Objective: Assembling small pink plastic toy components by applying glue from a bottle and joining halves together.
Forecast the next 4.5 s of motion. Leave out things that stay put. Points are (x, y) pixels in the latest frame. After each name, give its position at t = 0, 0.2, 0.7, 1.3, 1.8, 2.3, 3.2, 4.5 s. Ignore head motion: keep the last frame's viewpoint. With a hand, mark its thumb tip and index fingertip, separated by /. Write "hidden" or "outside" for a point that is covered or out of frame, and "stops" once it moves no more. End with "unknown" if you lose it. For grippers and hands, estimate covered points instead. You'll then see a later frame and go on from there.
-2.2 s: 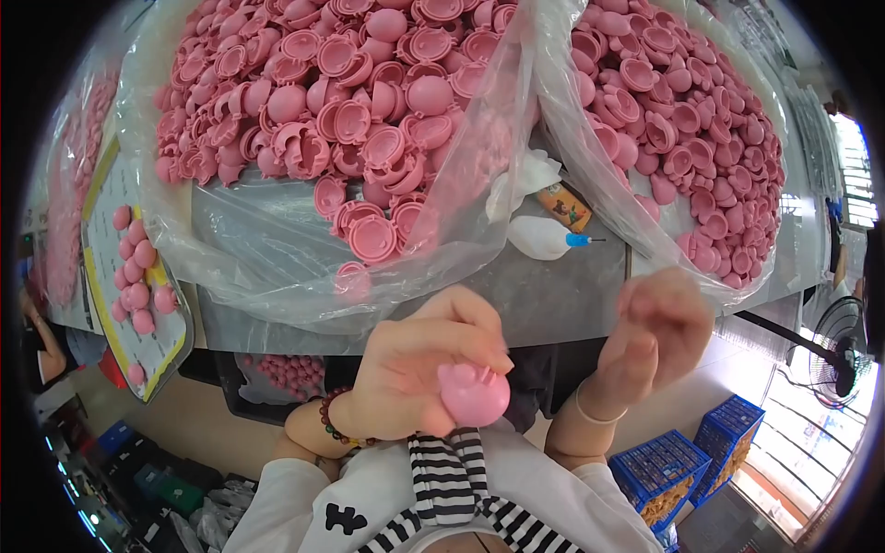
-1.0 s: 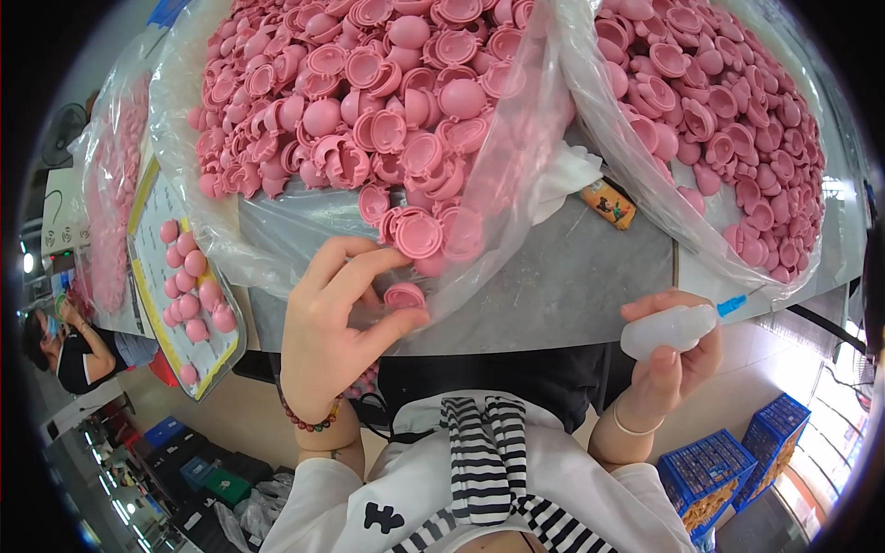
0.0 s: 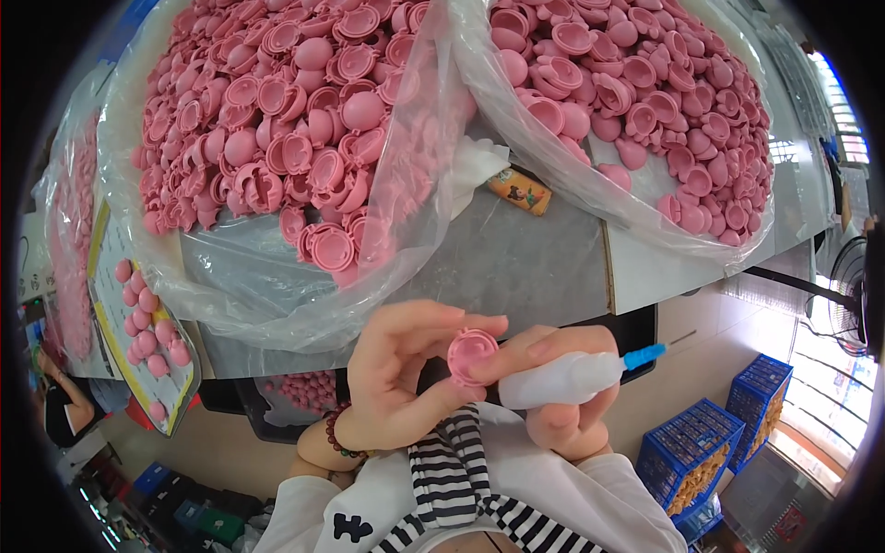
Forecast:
glue bottle with blue nozzle: (567, 379) (605, 369) (586, 424) (603, 414) (600, 398) (517, 230) (511, 237) (511, 237)
pink rimmed toy half: (473, 355) (474, 357) (473, 351) (470, 352) (456, 346) (462, 363) (487, 348) (473, 378)
pink domed toy half: hidden hidden hidden hidden hidden hidden (625, 326) (496, 383)
left hand: (477, 388)/(465, 316) (472, 401)/(475, 324) (463, 393)/(458, 312) (464, 393)/(470, 324) (454, 389)/(444, 329) (433, 387)/(464, 311) (481, 388)/(483, 307) (500, 420)/(498, 350)
right hand: (544, 437)/(533, 349) (615, 421)/(617, 331) (581, 501)/(563, 376) (599, 505)/(578, 367) (604, 480)/(575, 349) (513, 261)/(546, 207) (596, 339)/(622, 278) (510, 373)/(522, 367)

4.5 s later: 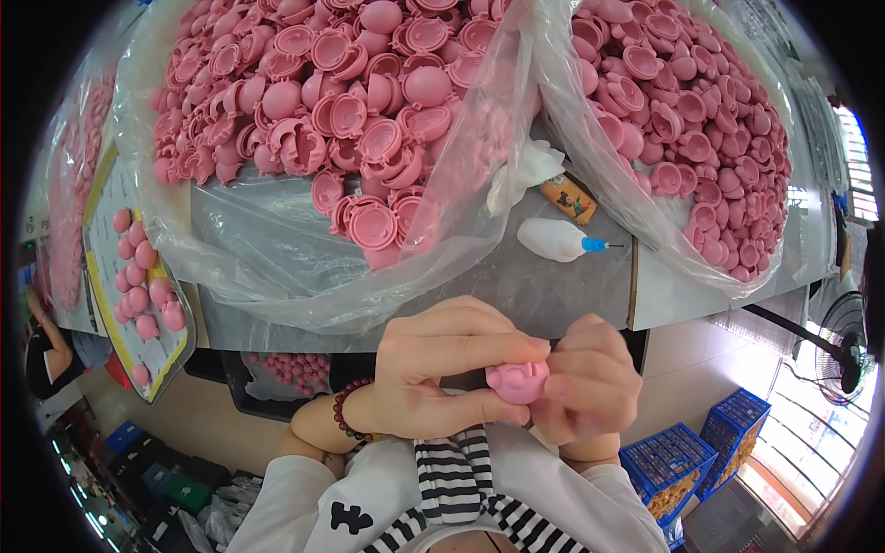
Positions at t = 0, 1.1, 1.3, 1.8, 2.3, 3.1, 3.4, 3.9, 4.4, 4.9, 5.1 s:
glue bottle with blue nozzle: (556, 241) (556, 241) (556, 241) (552, 245) (639, 383) (626, 429) (628, 427) (638, 407) (614, 418) (534, 237) (532, 243)
pink rimmed toy half: (513, 379) (457, 398) (189, 389) hidden hidden hidden hidden hidden hidden hidden hidden
pink domed toy half: (523, 384) (461, 402) (193, 394) hidden hidden hidden hidden hidden hidden hidden hidden
pink rimmed toy half: (371, 227) (371, 227) (371, 227) (371, 227) (483, 380) (508, 343) (510, 344) (508, 348) (488, 331) (493, 357) (481, 368)
left hand: (522, 422)/(531, 352) (452, 456)/(472, 369) (149, 395)/(160, 322) (278, 256)/(260, 219) (502, 418)/(464, 394) (501, 393)/(490, 305) (499, 392)/(489, 309) (490, 383)/(506, 314) (479, 368)/(474, 306) (467, 385)/(478, 299) (433, 403)/(481, 319)
right hand: (533, 375)/(555, 371) (671, 347)/(669, 262) (653, 333)/(670, 287) (534, 266)/(571, 213) (644, 441)/(593, 372) (605, 516)/(600, 380) (620, 512)/(602, 376) (630, 498)/(616, 352) (572, 492)/(583, 373) (530, 264)/(566, 213) (687, 213)/(721, 189)

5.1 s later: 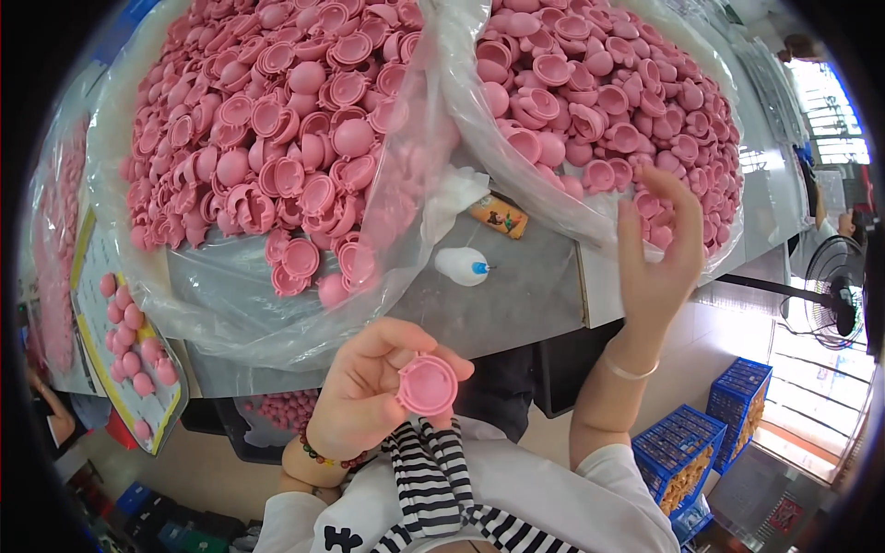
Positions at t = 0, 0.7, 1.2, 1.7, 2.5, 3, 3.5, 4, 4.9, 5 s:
glue bottle with blue nozzle: (462, 265) (462, 265) (462, 265) (462, 265) (462, 265) (515, 284) (565, 302) (546, 356) (562, 415) (545, 426)
pink rimmed toy half: (427, 384) (450, 382) (461, 360) (471, 367) (443, 395) (391, 407) hidden hidden hidden hidden
pink domed toy half: hidden (522, 296) (534, 294) (482, 364) (449, 400) (390, 410) hidden hidden hidden hidden
pink rimmed toy half: (300, 257) (300, 257) (300, 257) (300, 257) (300, 257) (300, 257) (300, 257) (347, 396) (434, 360) (437, 358)
left hand: (390, 421)/(424, 341) (433, 412)/(436, 334) (454, 393)/(447, 327) (472, 387)/(465, 332) (454, 452)/(459, 374) (363, 443)/(400, 374) (118, 337)/(104, 329) (384, 427)/(352, 390) (430, 399)/(427, 325) (430, 395)/(422, 325)
right hand: (625, 205)/(655, 174) (517, 312)/(516, 281) (531, 320)/(538, 273) (487, 369)/(482, 341) (502, 383)/(531, 363) (493, 296)/(509, 268) (544, 317)/(560, 275) (543, 386)/(522, 337) (560, 495)/(547, 383) (539, 507)/(527, 392)

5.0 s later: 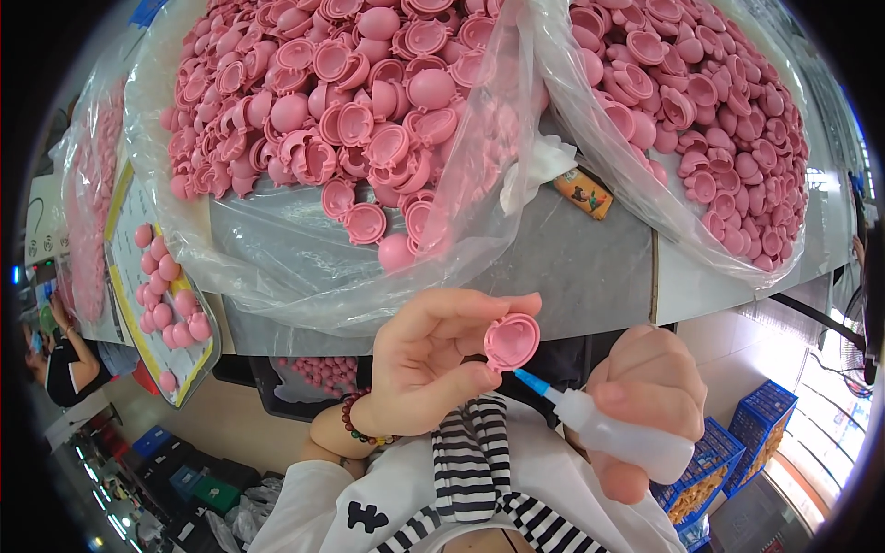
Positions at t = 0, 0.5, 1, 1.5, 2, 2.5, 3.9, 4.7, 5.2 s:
glue bottle with blue nozzle: (622, 433) (630, 432) (628, 418) (649, 420) (562, 229) (562, 229) (562, 229) (562, 229) (597, 262)
pink rimmed toy half: (512, 341) (513, 344) (511, 348) (494, 335) (508, 370) (501, 375) (532, 349) (511, 360) (466, 388)
pink domed toy half: hidden hidden hidden hidden hidden (696, 186) (545, 345) (521, 366) (471, 392)
left hand: (491, 379)/(495, 302) (491, 381)/(498, 312) (492, 388)/(499, 317) (485, 377)/(474, 311) (472, 369)/(515, 309) (451, 394)/(516, 318) (519, 373)/(524, 314) (525, 414)/(523, 331) (457, 440)/(490, 374)
right hand: (592, 516)/(604, 392) (624, 522)/(615, 388) (614, 506)/(612, 371) (656, 500)/(639, 385) (582, 253)/(622, 201) (713, 193)/(719, 167) (534, 354)/(550, 329) (538, 371)/(558, 357) (570, 277)/(595, 236)

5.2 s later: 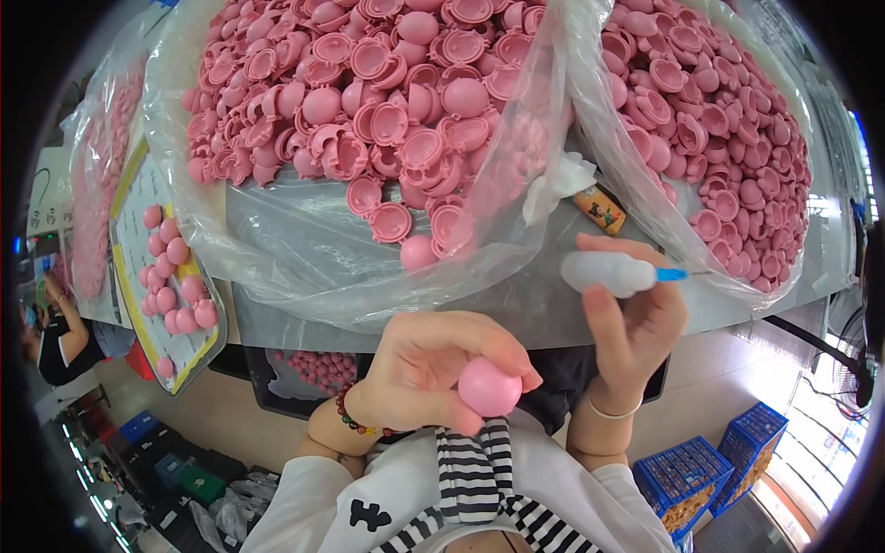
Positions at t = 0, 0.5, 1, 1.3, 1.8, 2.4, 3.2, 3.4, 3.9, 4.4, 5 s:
glue bottle with blue nozzle: (611, 274) (680, 315) (657, 347) (617, 388) (670, 406) (644, 435) (640, 410) (671, 406) (579, 230) stops
pink rimmed toy half: (390, 223) (390, 223) (401, 233) (527, 351) (539, 354) (538, 350) (528, 347) (522, 345) (511, 367) (526, 354) (538, 359)
pink domed toy half: hidden hidden hidden hidden hidden hidden hidden hidden hidden (724, 225) (616, 295)
left hand: (479, 433)/(509, 373) (161, 276)/(149, 265) (382, 253)/(376, 230) (508, 372)/(521, 338) (511, 395)/(543, 323) (508, 380)/(532, 315) (513, 377)/(524, 326) (507, 364)/(516, 326) (471, 369)/(529, 315) (512, 401)/(520, 303) (495, 361)/(548, 308)
right hand: (584, 286)/(610, 249) (669, 326)/(681, 288) (651, 381)/(648, 319) (600, 432)/(581, 365) (635, 483)/(667, 373) (615, 519)/(623, 391) (610, 487)/(624, 366) (655, 489)/(693, 371) (634, 250)/(686, 209) (736, 233)/(746, 210) (619, 305)/(608, 279)

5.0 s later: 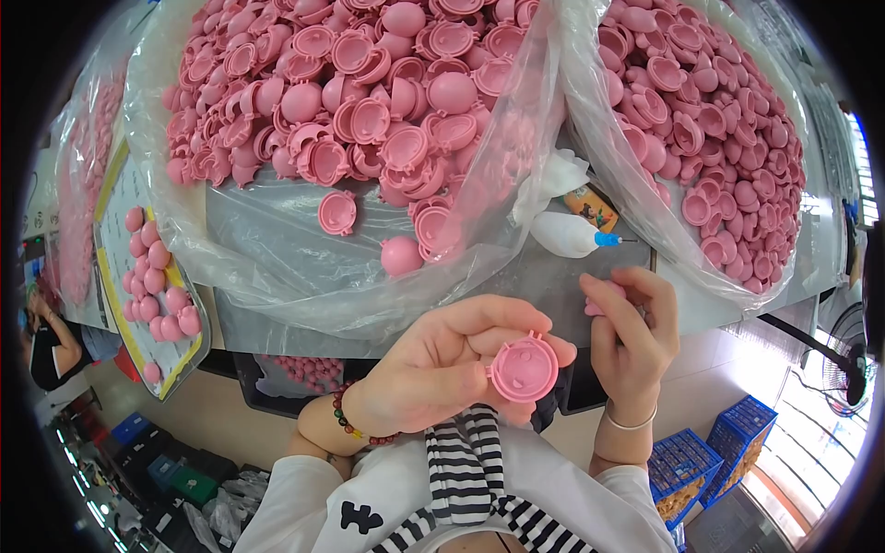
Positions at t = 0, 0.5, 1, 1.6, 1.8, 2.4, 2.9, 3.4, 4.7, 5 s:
glue bottle with blue nozzle: (566, 234) (566, 234) (566, 234) (566, 234) (566, 234) (652, 316) (657, 335) (587, 379) (642, 436) (647, 429)
pink rimmed toy half: (524, 369) (530, 350) (527, 345) (514, 359) (489, 381) (386, 427) hidden hidden hidden hidden
pink domed toy half: (604, 297) (589, 282) (541, 343) (524, 363) (498, 388) (390, 432) hidden hidden hidden hidden
pink rimmed toy half: (337, 213) (337, 213) (337, 213) (337, 213) (337, 213) (337, 213) (337, 213) (504, 369) (531, 358) (526, 362)
left hand: (480, 373)/(535, 314) (516, 402)/(523, 316) (514, 367)/(524, 306) (521, 405)/(522, 332) (509, 441)/(516, 358) (374, 486)/(408, 395) (244, 262)/(229, 221) (485, 378)/(501, 353) (510, 392)/(532, 323) (512, 394)/(531, 325)
right hand: (607, 307)/(596, 281) (590, 307)/(610, 262) (533, 357)/(549, 318) (520, 372)/(540, 365) (568, 391)/(597, 373) (630, 325)/(651, 285) (645, 348)/(660, 299) (589, 415)/(559, 349) (622, 521)/(622, 387) (625, 517)/(629, 375)

